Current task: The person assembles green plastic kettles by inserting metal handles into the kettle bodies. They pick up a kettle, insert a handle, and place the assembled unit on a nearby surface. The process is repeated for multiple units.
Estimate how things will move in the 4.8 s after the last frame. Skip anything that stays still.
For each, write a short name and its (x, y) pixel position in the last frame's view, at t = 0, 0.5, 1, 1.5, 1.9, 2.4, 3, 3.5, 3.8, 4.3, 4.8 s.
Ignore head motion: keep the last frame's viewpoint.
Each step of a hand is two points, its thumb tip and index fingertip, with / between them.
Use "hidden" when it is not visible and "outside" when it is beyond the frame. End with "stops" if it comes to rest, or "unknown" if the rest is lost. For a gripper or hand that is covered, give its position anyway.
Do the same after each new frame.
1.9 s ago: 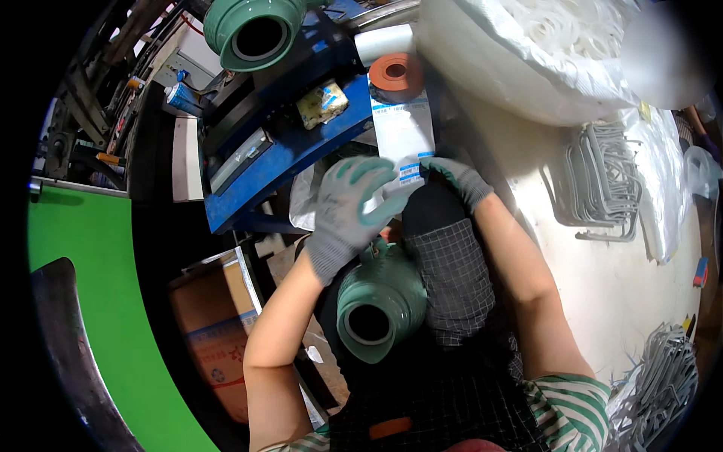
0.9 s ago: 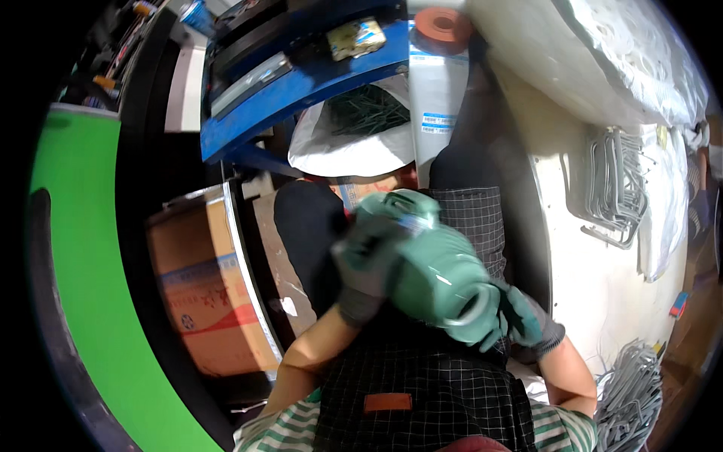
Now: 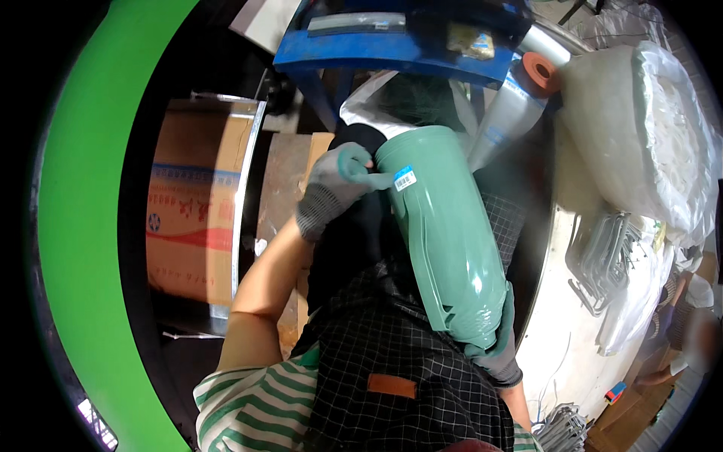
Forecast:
green plastic kettle body: (447, 235) (511, 234) (579, 214) outside outside outside stops
green plastic kettle body: outside outside (442, 81) (394, 232) (402, 247) (422, 243) (439, 244) (428, 244) (450, 256) (402, 282) (411, 292)
grey U-shaped handle: hidden hidden hidden hidden hidden (586, 290) (671, 300) (361, 36) (392, 105) (409, 136) (447, 161)
left hand: (380, 177)/(371, 166) (500, 100)/(491, 44) (394, 187)/(388, 181) (370, 262)/(356, 252) (377, 274)/(368, 268) (373, 265)/(364, 257) (384, 238)/(388, 197) (373, 154)/(365, 151) (374, 168)/(394, 170) (342, 218)/(379, 206) (399, 372)/(407, 342)
right hand: (465, 351)/(508, 285) (543, 348)/(540, 294) (582, 331)/(591, 276) (556, 18)/(548, 20) outside (602, 287)/(602, 289) (645, 335)/(645, 343) (422, 298)/(485, 203) (433, 305)/(487, 232) (437, 302)/(470, 221) (467, 251)/(456, 221)

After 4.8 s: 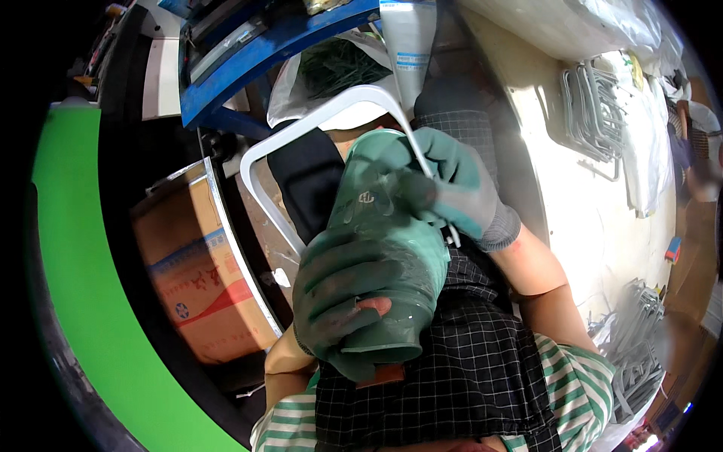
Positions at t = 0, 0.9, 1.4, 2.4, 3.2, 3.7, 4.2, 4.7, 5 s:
green plastic kettle body: (382, 249) (368, 219) (679, 211) hidden hidden hidden (706, 158) stops
green plastic kettle body: hidden hidden hidden hidden (252, 332) (229, 311) (307, 130) (391, 223) (390, 217)
grey U-shaped handle: (333, 111) (336, 174) (703, 228) hidden hidden hidden hidden hidden hidden
left hand: (396, 336)/(378, 304) (238, 264)/(180, 202) (340, 200)/(344, 136) (257, 228)/(247, 238) (246, 317)/(270, 324) (227, 318)/(228, 293) (336, 186)/(254, 178) (406, 241)/(373, 176) (406, 247)/(387, 174)
right hand: (403, 182)/(381, 159) (492, 146)/(468, 135) (669, 235)/(667, 218) (452, 164)/(459, 137) (463, 155)/(480, 124) (462, 116)/(477, 80) (626, 22)/outside (393, 287)/(364, 164) (385, 250)/(390, 162)

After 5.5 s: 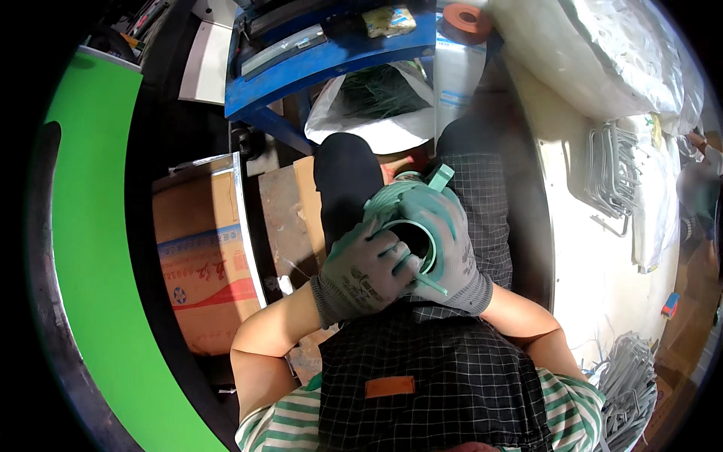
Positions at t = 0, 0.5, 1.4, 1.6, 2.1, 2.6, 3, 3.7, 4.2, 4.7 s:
green plastic kettle body: (407, 226) (392, 225) (415, 213) (420, 210) (407, 212) (411, 201) (409, 192) (416, 204) (409, 209) (409, 209)
white plastic sealing ring: hidden hidden hidden hidden (495, 88) (413, 214) (412, 213) (411, 208) (404, 214) (404, 214)
left hand: (406, 281)/(418, 255) (395, 269)/(384, 243) (450, 240)/(431, 187) (447, 238)/(438, 190) (438, 227)/(432, 188) (420, 235)/(402, 198) (401, 225)/(400, 182) (401, 195)/(394, 176) (435, 106)/(438, 86) (451, 97)/(449, 90)
right hand: (400, 259)/(409, 205) (386, 257)/(374, 214) (552, 144)/(552, 138) (622, 44)/(630, 57) (515, 127)/(520, 101) (424, 252)/(426, 214) (428, 240)/(422, 218) (470, 126)/(476, 103) (464, 109)/(459, 99) (466, 103)/(465, 89)

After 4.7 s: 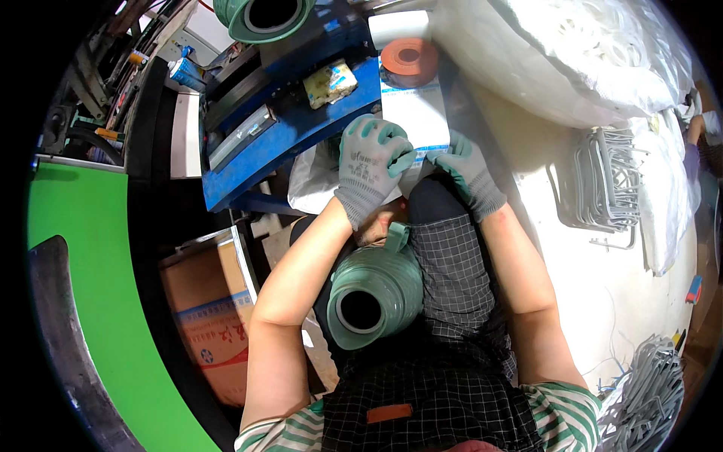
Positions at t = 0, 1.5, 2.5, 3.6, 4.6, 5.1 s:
green plastic kettle body: (264, 16) hidden (233, 293) (369, 310) (396, 304) (392, 368)
green plastic kettle body: (374, 294) (391, 290) (478, 178) (167, 79) stops
grey U-shaped handle: hidden hidden hidden hidden (668, 155) (707, 187)
blue and white barcode sticker: (416, 155) (342, 253) hidden hidden hidden hidden
left hand: (407, 158)/(403, 150) (325, 267)/(310, 263) (269, 339)/(247, 350) (365, 345)/(347, 345) (380, 347)/(372, 336) (439, 301)/(436, 266)
right hand: (429, 155)/(427, 137) (465, 365)/(494, 301) (553, 279)/(551, 205) (487, 182)/(482, 177) (678, 188)/(668, 184) (610, 340)/(613, 284)

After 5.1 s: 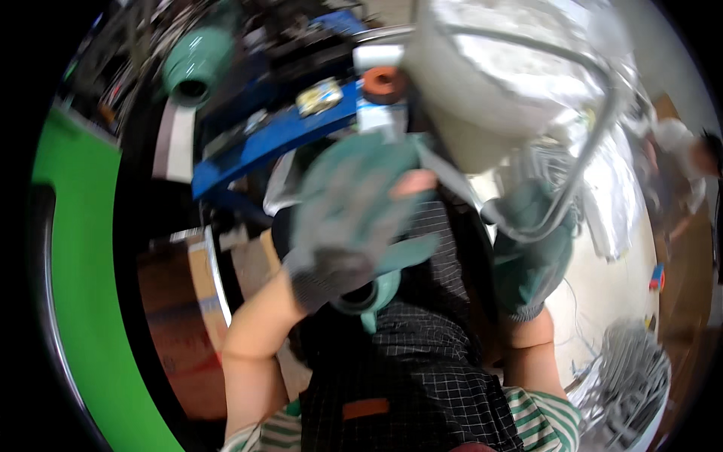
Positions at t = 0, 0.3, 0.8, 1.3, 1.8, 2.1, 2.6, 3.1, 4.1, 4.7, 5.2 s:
green plastic kettle body: (371, 292) (328, 279) (346, 308) (320, 306) (346, 306) (347, 310) (535, 285) (635, 205) hidden hidden hidden
grey U-shaped handle: (576, 102) (262, 144) (303, 195) (303, 214) (295, 258) (295, 239) (370, 239) (660, 197) hidden hidden hidden
left hand: (406, 231)/(402, 190) (302, 219)/(293, 200) (313, 252)/(328, 234) (260, 287)/(274, 271) (370, 388)/(373, 357) (367, 389)/(372, 364) (211, 321)/(212, 251) (322, 253)/(340, 236) (358, 251)/(354, 240) (358, 262)/(358, 240) (356, 259)/(357, 241)
right hand: (544, 223)/(534, 190) (359, 322)/(342, 253) (395, 320)/(389, 276) (359, 241)/(345, 238) (361, 271)/(357, 263) (362, 255)/(358, 247) (479, 229)/(460, 219) (631, 203)/(628, 199) (343, 257)/(341, 231) (345, 255)/(345, 233) (348, 255)/(349, 231)

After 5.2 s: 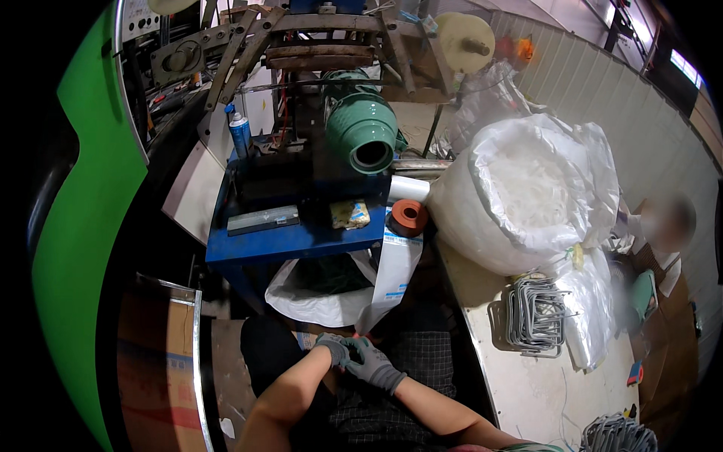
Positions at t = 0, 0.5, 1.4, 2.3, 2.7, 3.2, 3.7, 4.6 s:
green plastic kettle body: hidden hidden (140, 396) (174, 398) (189, 359) (354, 377) (359, 354) (376, 339)
left hand: (344, 367)/(346, 350) (344, 365)/(346, 351) (288, 301)/(269, 286) (207, 413)/(193, 412) (194, 402)/(179, 396) (344, 358)/(347, 334) (362, 390)/(359, 364) (371, 368)/(355, 337)
right hand: (343, 362)/(348, 341) (345, 362)/(350, 341) (361, 348)/(366, 327) (359, 372)/(358, 351) (319, 371)/(315, 344) (407, 383)/(379, 395) (345, 381)/(356, 338) (358, 371)/(370, 325)

